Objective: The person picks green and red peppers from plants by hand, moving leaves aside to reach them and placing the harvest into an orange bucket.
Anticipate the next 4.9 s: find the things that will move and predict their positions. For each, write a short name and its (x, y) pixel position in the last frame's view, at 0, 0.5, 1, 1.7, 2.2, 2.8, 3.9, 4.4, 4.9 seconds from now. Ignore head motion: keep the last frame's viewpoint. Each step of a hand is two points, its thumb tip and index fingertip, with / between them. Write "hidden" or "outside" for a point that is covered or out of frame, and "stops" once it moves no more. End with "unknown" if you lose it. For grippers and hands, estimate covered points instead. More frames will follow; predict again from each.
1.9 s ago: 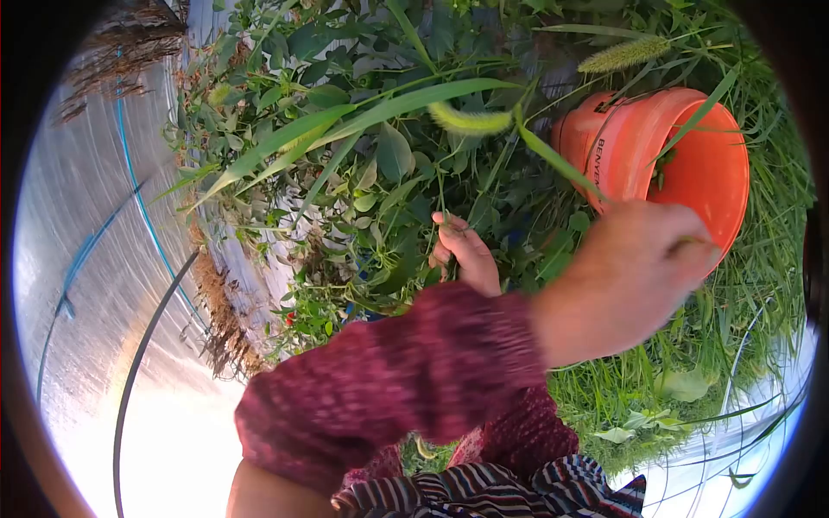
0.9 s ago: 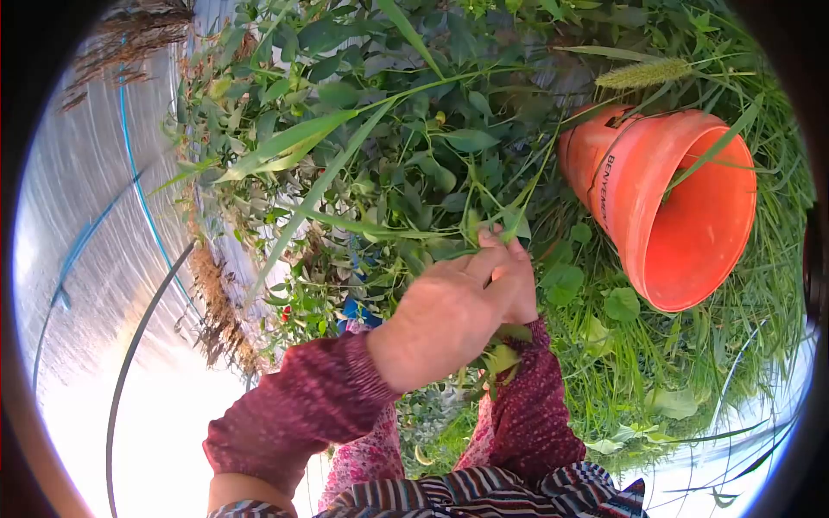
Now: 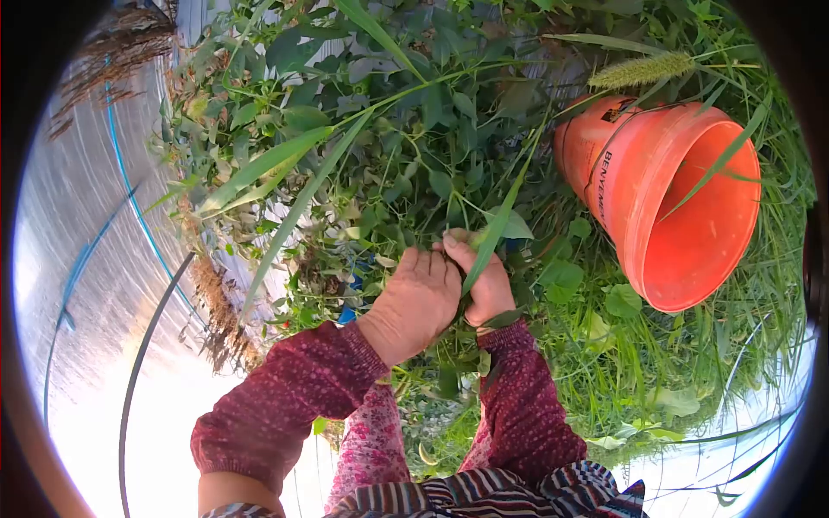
leafy pepper plant branch: (456, 223) (453, 223) (468, 213) (450, 215) (474, 207) (475, 210) (482, 219) (481, 214) (482, 207)
small green pepper: hidden hidden hidden (428, 127) (428, 127) hidden hidden (404, 159) (504, 162)
left hand: (438, 294)/(450, 256) (422, 211)/(416, 190) (455, 264)/(469, 238) (440, 265)/(438, 247) (402, 139)/(419, 121) (414, 189)/(410, 174) (444, 235)/(453, 215) (419, 167)/(421, 160) (436, 123)/(429, 110)
right hand: (452, 239)/(449, 229) (456, 245)/(452, 230) (473, 232)/(461, 223) (458, 227)/(451, 224) (483, 226)/(474, 214) (484, 228)/(473, 217) (504, 224)/(492, 214) (498, 224)/(488, 216) (493, 226)/(483, 216)

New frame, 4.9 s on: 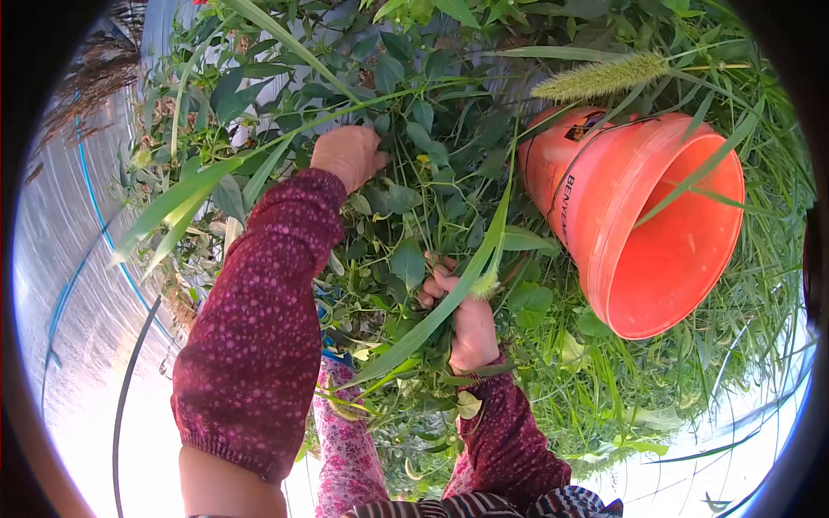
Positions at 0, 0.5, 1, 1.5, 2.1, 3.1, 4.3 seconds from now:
leafy pepper plant branch: (430, 249) (420, 247) (407, 252) (417, 253) (419, 251) (415, 252) (397, 260)
bushy pepper plant: (207, 142) (207, 142) (207, 142) (207, 142) (215, 118) (219, 172) (241, 228)
small green pepper: (439, 212) (555, 218) (646, 229) hidden hidden hidden hidden
left hand: (385, 157)/(379, 142) (399, 146)/(383, 133) (653, 303)/(663, 288) (261, 127)/(260, 116) (286, 122)/(277, 118) (308, 194)/(308, 187) (314, 285)/(310, 265)
right hand: (441, 270)/(433, 257) (431, 273)/(423, 259) (425, 290)/(420, 281) (424, 279)/(421, 265) (423, 279)/(425, 260) (420, 280)/(417, 261) (403, 283)/(409, 265)

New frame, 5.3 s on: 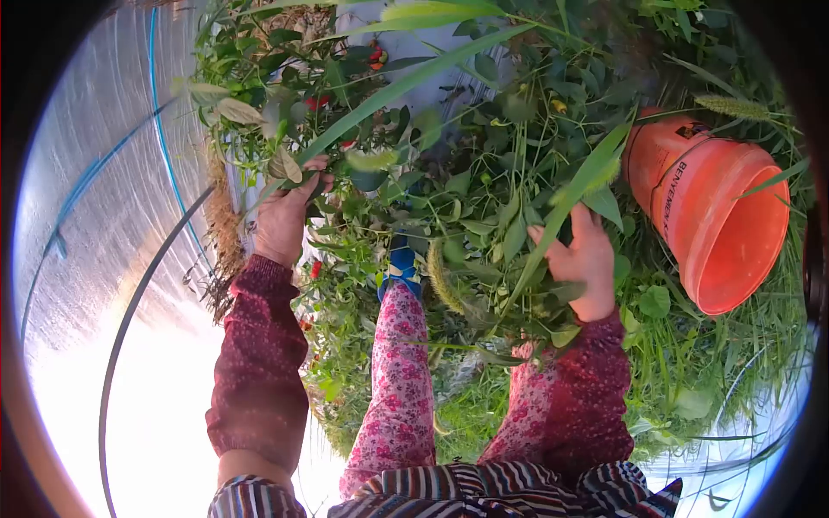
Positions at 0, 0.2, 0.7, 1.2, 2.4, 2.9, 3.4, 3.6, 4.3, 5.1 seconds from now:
leafy pepper plant branch: (516, 207) (504, 230) (504, 230) (504, 230) (504, 230) hidden hidden hidden hidden hidden
bushy pepper plant: (285, 110) (269, 122) (269, 130) (280, 130) (325, 133) (313, 119) (313, 119) (313, 119) (313, 119) (321, 126)
handful of green peppers: hidden hidden hidden hidden (381, 302) (376, 235) (510, 204) (503, 204) (430, 269) (348, 341)
left hand: (312, 174)/(320, 164) (315, 176)/(326, 167) (324, 185)/(331, 172) (340, 184)/(347, 172) (387, 216)/(386, 206) (402, 270)/(407, 254) (399, 299)/(411, 274) (324, 206)/(336, 184) (366, 321)/(368, 316) (302, 169)/(313, 170)
right hand: (548, 226)/(572, 191) (595, 204)/(619, 150) (351, 189)/(361, 178) (356, 229)/(364, 228) (359, 319)/(379, 309) (372, 218)/(376, 183) (536, 180)/(517, 162) (525, 195)/(513, 160) (383, 285)/(369, 260) (322, 359)/(303, 327)

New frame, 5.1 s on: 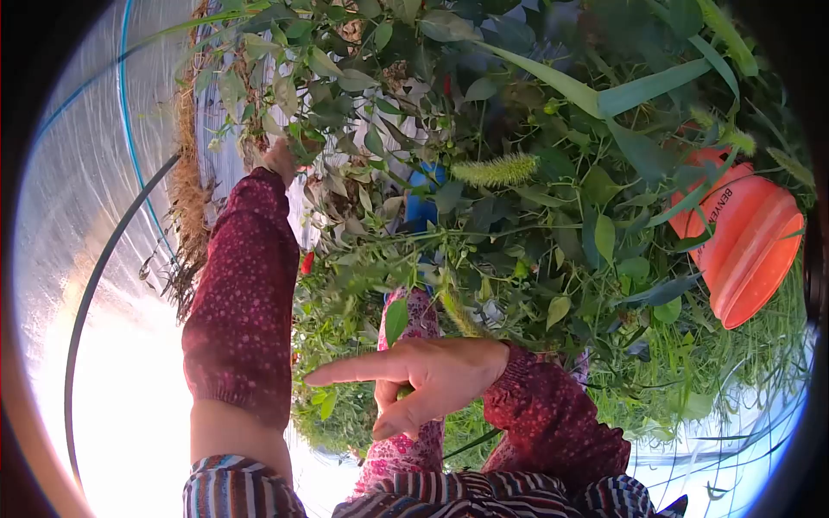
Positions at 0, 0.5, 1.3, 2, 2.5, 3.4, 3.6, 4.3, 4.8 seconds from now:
bushy pepper plant: (330, 78) (353, 88) (360, 70) (365, 52) (325, 41) (352, 46) (350, 77) (356, 16) (356, 16)
handful of green peppers: (405, 392) hidden hidden (431, 295) (438, 301) (455, 297) (461, 297) (499, 268) (529, 245)
left hand: (296, 133)/(308, 135) (340, 170)/(342, 149) (309, 149)/(300, 120) (335, 171)/(332, 154) (284, 125)/(281, 111) (254, 151)/(260, 143) (263, 256)/(257, 249) (521, 279)/(557, 198) (317, 246)/(322, 216)
right hand: (376, 426)/(326, 368) (388, 267)/(367, 258) (395, 240)/(377, 233) (399, 246)/(379, 240) (406, 250)/(383, 244) (429, 239)/(401, 238) (436, 235)/(406, 236) (558, 177)/(502, 148) (577, 196)/(531, 149)

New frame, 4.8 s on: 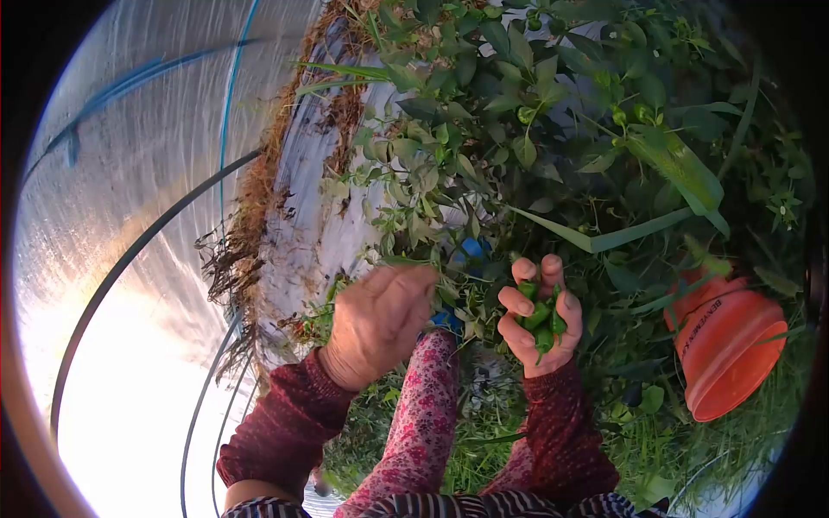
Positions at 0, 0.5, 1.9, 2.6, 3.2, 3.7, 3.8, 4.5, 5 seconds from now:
handful of green peppers: (541, 319) (523, 321) (646, 318) (637, 318) (631, 319) (630, 319) (626, 318) (619, 318) (617, 322)
left hand: (419, 288)/(432, 273) (374, 155)/(379, 144) (502, 243)/(514, 226) (503, 189)/(496, 188) (533, 239)/(525, 217) (475, 235)/(470, 240) (456, 232)/(449, 222) (475, 212)/(472, 203) (473, 278)/(474, 257)
right hand: (576, 296)/(556, 264) (548, 311)/(527, 273) (677, 301)/(684, 265) (669, 304)/(671, 264) (665, 301)/(661, 260) (657, 300)/(654, 263) (653, 300)/(648, 263) (643, 301)/(638, 265) (644, 301)/(639, 268)

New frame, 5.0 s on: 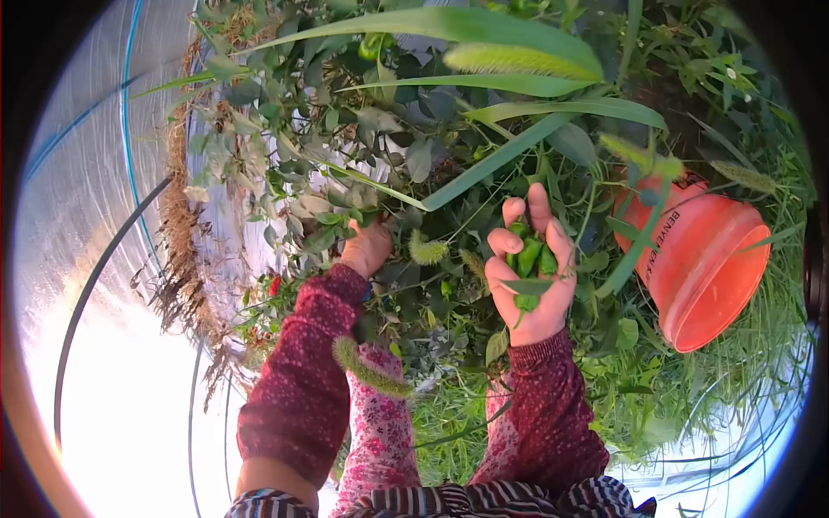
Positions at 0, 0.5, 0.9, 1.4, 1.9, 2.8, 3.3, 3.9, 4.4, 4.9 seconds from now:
bushy pepper plant: (317, 117) (317, 117) (317, 117) (317, 117) (225, 71) (210, 175) (205, 168) (222, 176) (228, 171) (240, 168)
handful of green peppers: (530, 259) (552, 273) (579, 293) (603, 215) hidden hidden hidden hidden hidden hidden
red pepper: hidden hidden (459, 199) (614, 213) hidden hidden hidden hidden hidden hidden
left hand: (380, 245)/(377, 222) (345, 237)/(334, 216) (516, 262)/(513, 224) (430, 161)/(436, 151) (258, 121)/(261, 109) (265, 247)/(269, 237) (182, 180)/(184, 167) (240, 245)/(232, 238) (221, 181)/(226, 181) (257, 175)/(257, 175)
right hand: (556, 225)/(539, 185) (595, 240)/(576, 178) (622, 274)/(606, 247) (629, 272)/(618, 258) (412, 185)/(400, 162) (233, 166)/(243, 181) (250, 187)/(258, 198) (248, 176)/(253, 188) (258, 186)/(272, 198) (263, 185)/(260, 193)

